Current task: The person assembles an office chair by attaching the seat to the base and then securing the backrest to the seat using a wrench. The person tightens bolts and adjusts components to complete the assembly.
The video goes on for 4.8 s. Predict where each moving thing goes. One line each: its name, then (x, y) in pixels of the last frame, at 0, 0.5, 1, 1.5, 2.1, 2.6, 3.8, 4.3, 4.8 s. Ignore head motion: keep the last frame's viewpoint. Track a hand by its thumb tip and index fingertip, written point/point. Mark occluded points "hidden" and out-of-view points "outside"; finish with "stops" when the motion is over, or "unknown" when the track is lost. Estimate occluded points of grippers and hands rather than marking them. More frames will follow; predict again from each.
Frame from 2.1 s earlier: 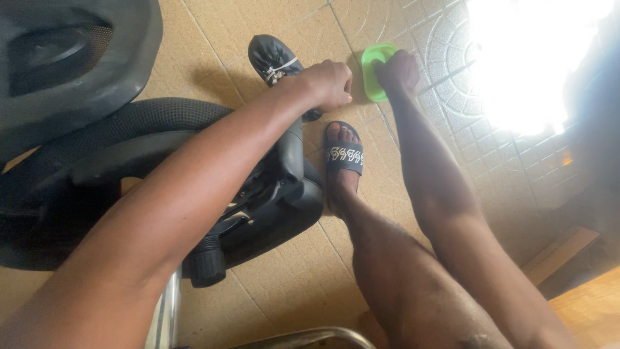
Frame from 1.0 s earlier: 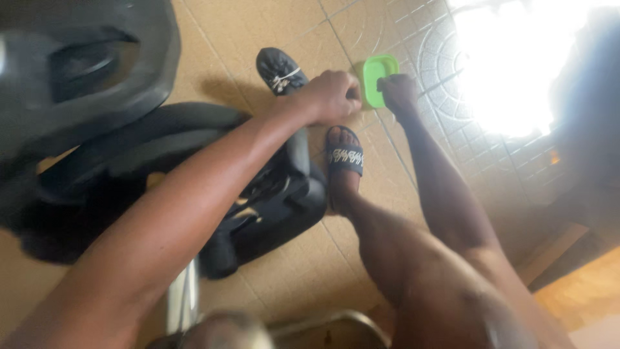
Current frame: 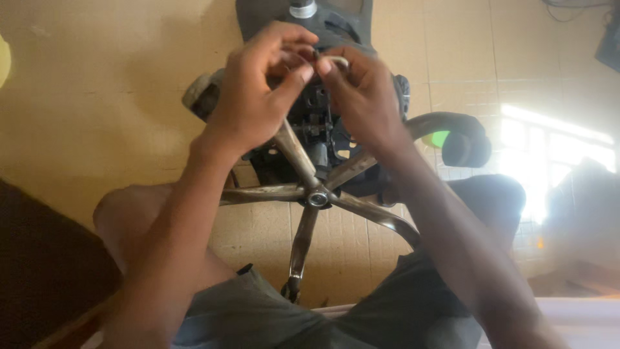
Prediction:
black office chair with chrome wheeled base: (315, 126) (315, 126) (315, 126) (310, 142) (309, 141) (311, 143) (306, 135) (315, 132) (314, 137)
silver L-shaped hex wrench: (336, 60) (343, 89) (327, 104) (313, 118) (321, 174) (365, 126) (357, 99) (347, 129) (338, 96)
left hand: (317, 63)/(316, 40) (120, 20)/(158, 28) (293, 120)/(291, 114) (300, 118)/(304, 121) (282, 99)/(287, 104) (299, 113)/(302, 109) (292, 80)/(293, 87) (283, 75)/(275, 69) (288, 78)/(290, 82)
right hand: (326, 60)/(318, 72) (329, 80)/(321, 100) (303, 136)/(310, 136) (304, 118)/(315, 119) (316, 196)/(318, 204) (351, 133)/(349, 138) (346, 97)/(350, 104) (336, 136)/(341, 141) (322, 103)/(325, 103)

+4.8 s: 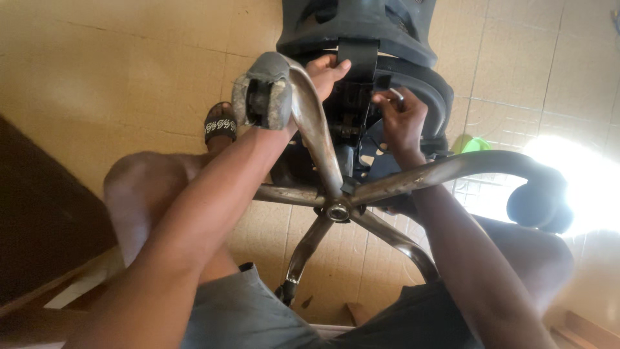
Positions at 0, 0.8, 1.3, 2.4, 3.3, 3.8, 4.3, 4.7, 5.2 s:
silver L-shaped hex wrench: (396, 94) (376, 110) (379, 109) (376, 113) (385, 109) (368, 109) (432, 83) (474, 69) (411, 71)
left hand: (350, 60)/(346, 65) (348, 64)/(346, 75) (346, 67)/(346, 71) (351, 59)/(351, 69) (348, 56)/(351, 66) (351, 55)/(351, 68) (348, 56)/(349, 69) (347, 66)/(349, 68) (338, 67)/(335, 84)
right hand: (378, 97)/(380, 98) (365, 106)/(376, 111) (367, 104)/(377, 111) (370, 103)/(377, 113) (387, 112)/(375, 125) (371, 117)/(373, 125) (436, 87)/(425, 98) (479, 76)/(465, 91) (418, 82)/(410, 96)

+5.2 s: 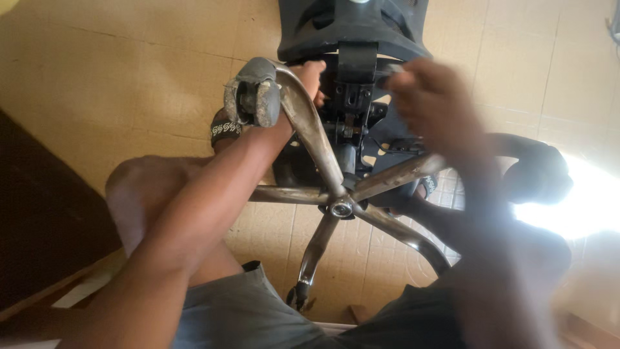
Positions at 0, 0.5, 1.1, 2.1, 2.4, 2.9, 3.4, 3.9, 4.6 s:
silver L-shaped hex wrench: (395, 69) (336, 67) (386, 102) (367, 108) (369, 112) (367, 110) (370, 116) (371, 112) (372, 107)
left hand: (328, 65)/(326, 82) (332, 67)/(345, 83) (338, 54)/(335, 57) (346, 55)/(326, 78) stops
right hand: (402, 79)/(396, 94) (343, 71)/(330, 76) (378, 109)/(375, 106) (366, 119)/(373, 126) (363, 121)/(368, 117) (365, 116)/(367, 111) (361, 122)/(370, 112) (362, 108)/(372, 120) (364, 106)/(365, 106)

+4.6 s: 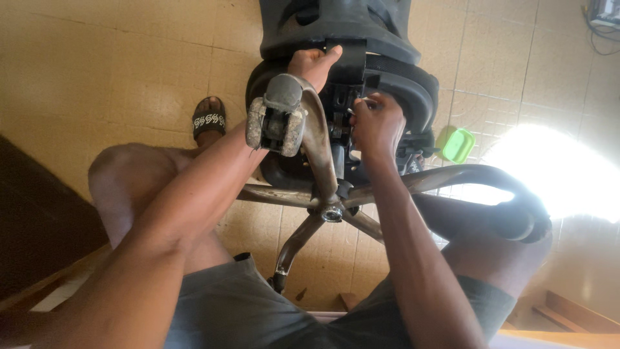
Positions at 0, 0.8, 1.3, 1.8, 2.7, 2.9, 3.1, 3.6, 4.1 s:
left hand: (340, 48)/(324, 73) (339, 46)/(320, 71) (335, 42)/(316, 70) (336, 43)/(317, 69) (323, 40)/(320, 68) (306, 46)/(318, 56) (308, 62)/(316, 65) (331, 115)/(341, 118) (337, 101)/(347, 103)
right hand: (358, 100)/(359, 100) (365, 101)/(354, 98) (344, 97)/(353, 96) (371, 83)/(369, 78) (358, 96)/(363, 100) (358, 96)/(361, 105) (357, 94)/(359, 103) (358, 94)/(360, 103) (376, 89)/(384, 94)

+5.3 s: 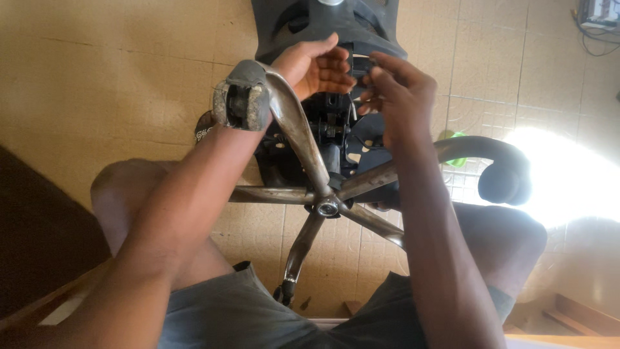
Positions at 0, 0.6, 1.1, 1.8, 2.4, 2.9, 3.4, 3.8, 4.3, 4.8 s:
black office chair with chrome wheeled base: (331, 126) (331, 126) (331, 129) (332, 132) (331, 142) stops
silver L-shaped hex wrench: (354, 110) (354, 110) (354, 110) (354, 110) (354, 110) (354, 110) (354, 110) (354, 110) (354, 110) (355, 127)
left hand: (332, 35)/(342, 60) (281, 18)/(302, 43) (317, 50)/(311, 75) (326, 55)/(320, 86) (330, 68)/(324, 101) (331, 67)/(322, 101) (333, 66)/(323, 94) (333, 72)/(317, 104) (327, 65)/(310, 95) (327, 64)/(309, 92)
right hand: (372, 70)/(368, 55) (332, 43)/(324, 34) (357, 69)/(358, 66) (347, 66)/(352, 77) (353, 80)/(353, 94) (366, 122)/(375, 119) (357, 87)/(372, 65) (358, 86)/(365, 75) (351, 138)/(370, 149) (355, 130)/(336, 133)

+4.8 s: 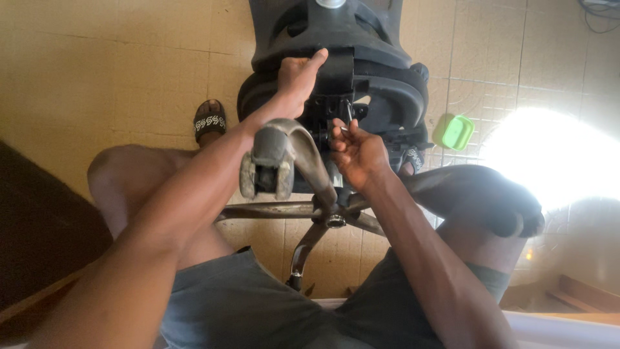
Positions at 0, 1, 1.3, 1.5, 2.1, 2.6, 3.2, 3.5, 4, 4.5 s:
silver L-shaped hex wrench: (350, 114) (352, 114) (349, 116) (346, 113) (342, 125) (342, 116) (352, 114) (344, 110) (348, 113) (340, 117)
right hand: (353, 117)/(334, 120) (365, 118)/(358, 112) (363, 113)/(348, 120) (344, 120)/(349, 116) (347, 116)/(345, 113) (336, 134)/(339, 123) (365, 112)/(358, 107) (339, 124)/(346, 116) (358, 116)/(353, 108) (330, 129)/(338, 113)

